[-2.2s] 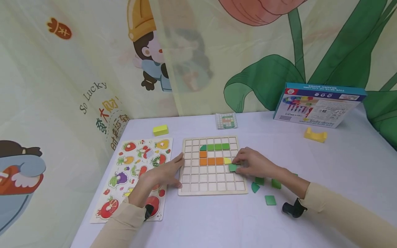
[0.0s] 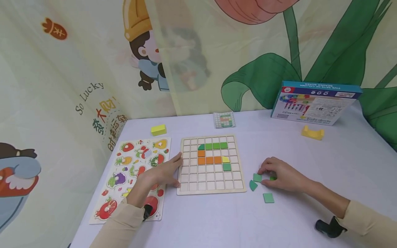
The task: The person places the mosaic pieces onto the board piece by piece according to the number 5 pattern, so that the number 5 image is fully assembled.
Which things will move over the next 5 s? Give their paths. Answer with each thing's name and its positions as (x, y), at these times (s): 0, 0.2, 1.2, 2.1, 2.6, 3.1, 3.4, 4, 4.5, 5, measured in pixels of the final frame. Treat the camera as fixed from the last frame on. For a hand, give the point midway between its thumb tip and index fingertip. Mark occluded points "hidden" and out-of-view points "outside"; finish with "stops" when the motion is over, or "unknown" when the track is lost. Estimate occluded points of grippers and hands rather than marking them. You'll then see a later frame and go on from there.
green square tile: (257, 178) (257, 175) (227, 174) stops
right hand: (260, 181) (258, 178) (229, 177) (232, 173) (229, 178) (250, 183) (254, 188) (252, 190) (253, 192) (247, 188)

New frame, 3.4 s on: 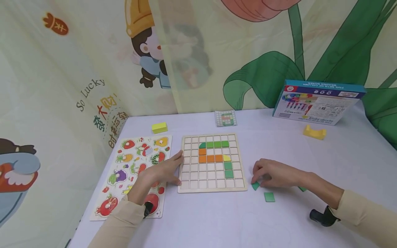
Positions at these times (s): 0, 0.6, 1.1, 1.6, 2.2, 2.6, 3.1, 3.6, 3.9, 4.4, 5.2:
dark green quarter-circle tile: (255, 185) (257, 186) (255, 191) (248, 186) (231, 182) stops
right hand: (255, 187) (253, 189) (254, 191) (248, 187) (230, 183) (230, 185) (232, 185) (231, 185) (230, 184) (228, 186) (287, 174)

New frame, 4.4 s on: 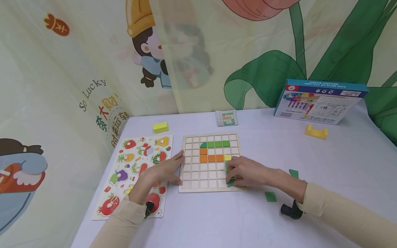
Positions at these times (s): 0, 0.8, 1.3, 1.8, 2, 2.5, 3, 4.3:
green square tile: (305, 187) (305, 187) (305, 187) (305, 185) (302, 185) (301, 186) (284, 176) (222, 182)
right hand: (229, 185) (288, 174) (293, 176) (302, 186) (301, 186) (302, 190) (284, 180) (225, 185)

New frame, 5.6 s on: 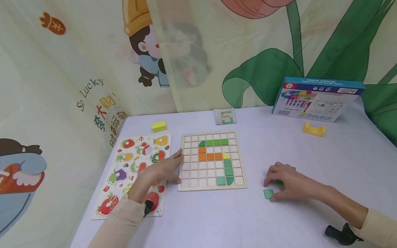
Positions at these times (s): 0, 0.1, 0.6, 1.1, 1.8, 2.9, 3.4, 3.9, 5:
green square tile: (269, 194) (269, 194) (259, 183) (220, 181) (212, 181) stops
dark green quarter-circle tile: (292, 170) (292, 170) (292, 170) (292, 170) (292, 170) (292, 170) (292, 170) (291, 169) (212, 175)
right hand: (265, 195) (267, 196) (259, 187) (220, 184) (212, 184) (219, 179) (275, 169) (290, 172) (213, 179)

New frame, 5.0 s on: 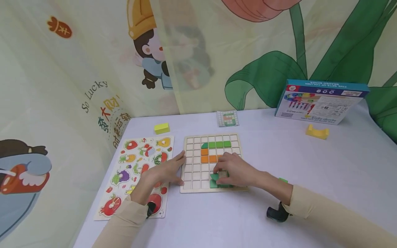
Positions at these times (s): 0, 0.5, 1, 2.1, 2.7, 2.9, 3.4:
dark green quarter-circle tile: (215, 177) (206, 183) stops
lime green square tile: (283, 180) (283, 180) (283, 180) (283, 183) (274, 174) (253, 170) (206, 175)
right hand: (215, 180) (205, 187) (206, 187) (284, 184) (274, 177) (253, 172) (207, 178)

